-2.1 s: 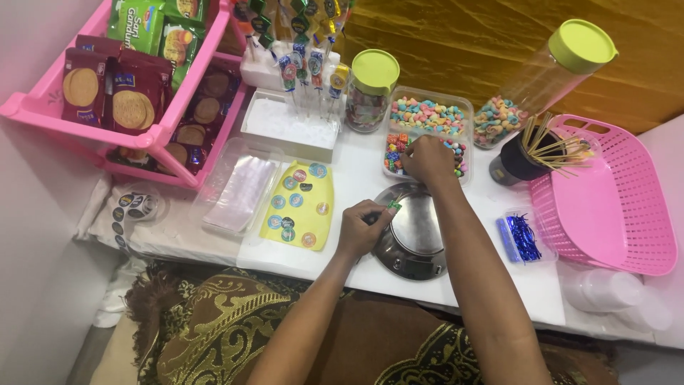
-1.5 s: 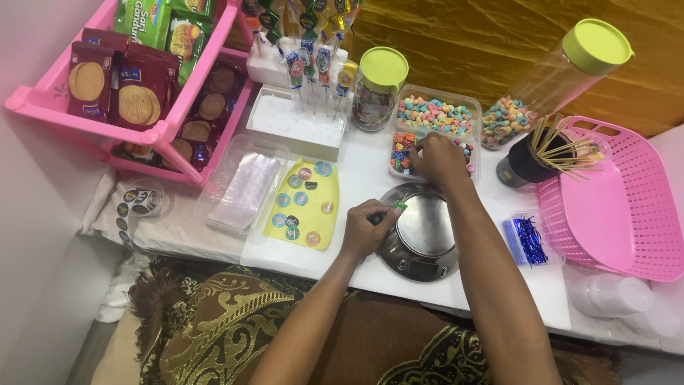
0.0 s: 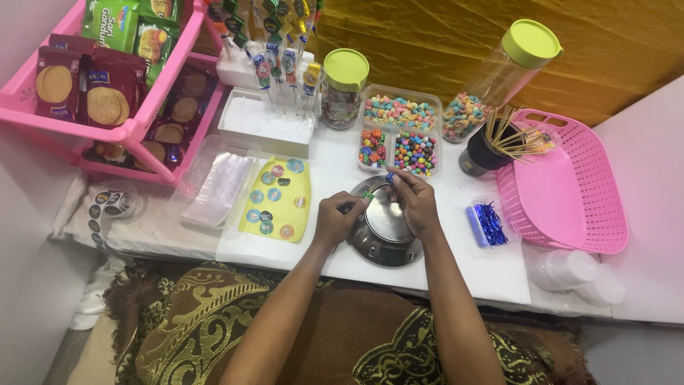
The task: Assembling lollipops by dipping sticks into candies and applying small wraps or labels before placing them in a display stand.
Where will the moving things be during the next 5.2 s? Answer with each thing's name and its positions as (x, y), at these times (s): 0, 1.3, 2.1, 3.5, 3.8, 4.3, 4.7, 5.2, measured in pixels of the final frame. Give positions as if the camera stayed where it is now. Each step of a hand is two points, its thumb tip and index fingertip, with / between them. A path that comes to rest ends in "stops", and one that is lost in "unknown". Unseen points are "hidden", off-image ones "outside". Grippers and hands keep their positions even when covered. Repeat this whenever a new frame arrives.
wooden skewer with green and orange cubes: (364, 199) (368, 199) (367, 200) (395, 200) (401, 205) stops
blue cube candy: (390, 178) (377, 183) (372, 187) (410, 186) (418, 197) stops
left hand: (367, 201)/(367, 203) (371, 202)/(368, 203) (371, 201)/(368, 203) (375, 213)/(370, 210) (379, 221)/(377, 215) stops
right hand: (396, 178)/(390, 168) (382, 182)/(382, 176) (375, 187)/(376, 181) (389, 204)/(411, 180) (396, 210)/(421, 193) (398, 208)/(421, 194) (398, 208)/(423, 194) (399, 208)/(427, 191)

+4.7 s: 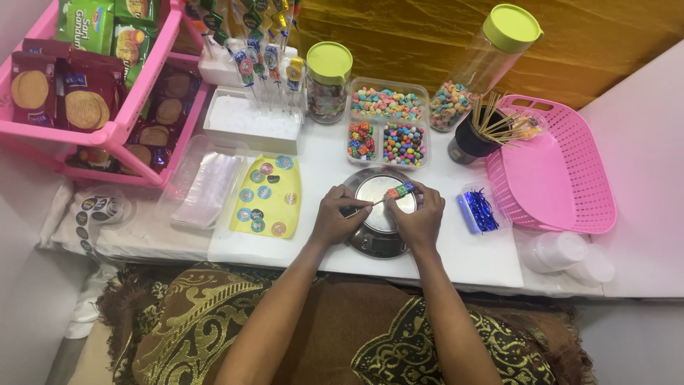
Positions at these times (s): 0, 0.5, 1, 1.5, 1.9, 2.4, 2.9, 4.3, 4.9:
wooden skewer with green and orange cubes: (391, 194) (392, 194) (390, 197) (387, 212) (393, 205) (393, 204) (394, 203) (395, 200) (389, 195)
blue cube candy: (408, 186) (410, 186) (405, 187) (385, 194) (374, 202) (374, 201) (375, 201) (376, 200) (380, 209)
left hand: (371, 209)/(370, 205) (370, 209)/(370, 204) (359, 197)/(369, 193) (372, 206)/(374, 193) (375, 207)/(375, 193) (375, 207)/(374, 196) (375, 207)/(373, 195) (376, 206)/(373, 192) (377, 211)/(376, 197)
right hand: (388, 199)/(412, 184) (389, 199)/(415, 181) (386, 202)/(408, 181) (385, 205)/(406, 185) (388, 216)/(386, 200) (390, 212)/(391, 199) (384, 212)/(385, 196) (392, 206)/(394, 183) (378, 217)/(390, 181)

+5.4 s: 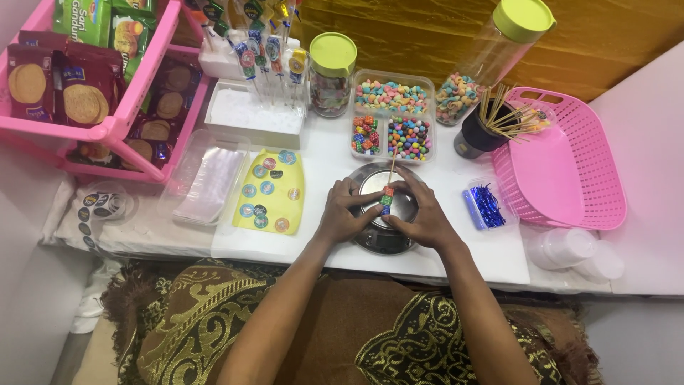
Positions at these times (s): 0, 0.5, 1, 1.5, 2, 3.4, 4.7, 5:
blue cube candy: (386, 210) (385, 210) (385, 209) (384, 212) (385, 211) (375, 196) stops
left hand: (383, 209)/(384, 193) (383, 209)/(382, 197) (383, 209)/(381, 197) (380, 205)/(379, 193) (380, 207)/(378, 199) (373, 204)/(374, 189) (375, 198)/(369, 187) (373, 197)/(369, 192)
right hand: (384, 220)/(397, 168) (385, 219)/(395, 172) (385, 218)/(394, 178) (383, 221)/(393, 174) (377, 221)/(385, 182) (395, 214)/(398, 194) (399, 209)/(405, 210) (401, 211)/(410, 211)

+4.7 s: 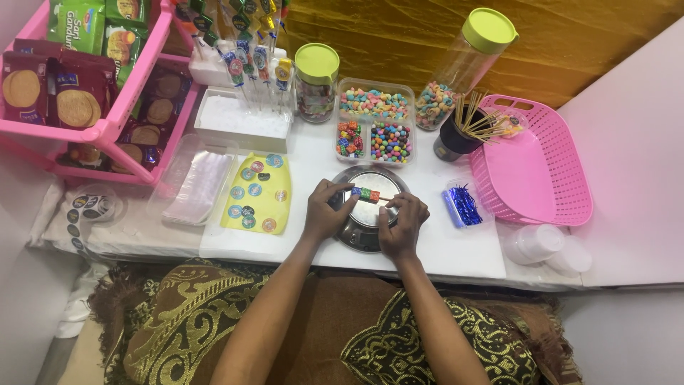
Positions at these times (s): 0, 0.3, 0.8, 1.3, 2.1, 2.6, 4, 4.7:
clear plastic wrapper: hidden hidden hidden hidden (213, 169) (207, 175) (367, 202) (377, 212)
left hand: (358, 197)/(353, 187) (357, 196)/(353, 191) (352, 194)/(351, 191) (293, 148)/(293, 144) (215, 179)/(203, 160) (197, 172)/(187, 146) (354, 205)/(371, 181) (375, 218)/(384, 218)

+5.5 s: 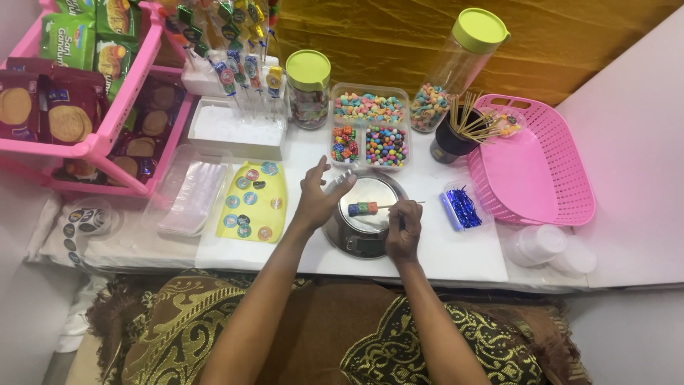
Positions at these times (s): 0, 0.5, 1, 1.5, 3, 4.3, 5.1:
left hand: (354, 181)/(325, 161) (351, 182)/(330, 188) (339, 184)/(338, 181) (350, 181)/(350, 174) (336, 169)/(339, 181) (327, 183)/(331, 183) (328, 184)/(336, 185)
right hand: (395, 206)/(389, 214) (393, 208)/(385, 213) (388, 210)/(382, 214) (396, 206)/(389, 215) (388, 204)/(390, 207) (359, 222)/(373, 197) (362, 218)/(373, 197)

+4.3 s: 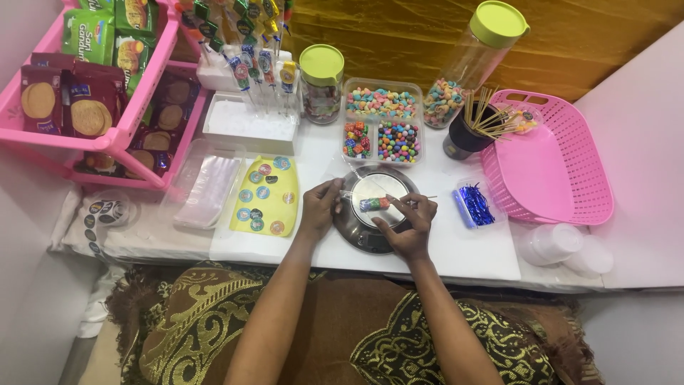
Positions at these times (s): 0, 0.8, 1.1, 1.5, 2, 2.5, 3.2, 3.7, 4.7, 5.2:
clear plastic wrapper: (361, 190) (363, 190) (362, 189) (358, 200) (358, 206) (356, 203) (348, 207) (359, 198) (352, 209) (351, 208)
left hand: (339, 180)/(344, 181) (341, 181)/(349, 182) (341, 182)/(344, 181) (324, 177)/(339, 175) (332, 179)/(339, 182) (345, 181)/(347, 188) (333, 183)/(345, 182) (345, 187)/(349, 186) (328, 185)/(343, 168) (334, 184)/(336, 191)
right hand: (372, 220)/(387, 195) (375, 216)/(386, 195) (372, 218)/(386, 193) (370, 222)/(380, 200) (368, 226)/(375, 201) (379, 217)/(374, 209) (362, 235)/(370, 208) (373, 220)/(375, 197) (366, 231)/(375, 209) (371, 219)/(374, 220)

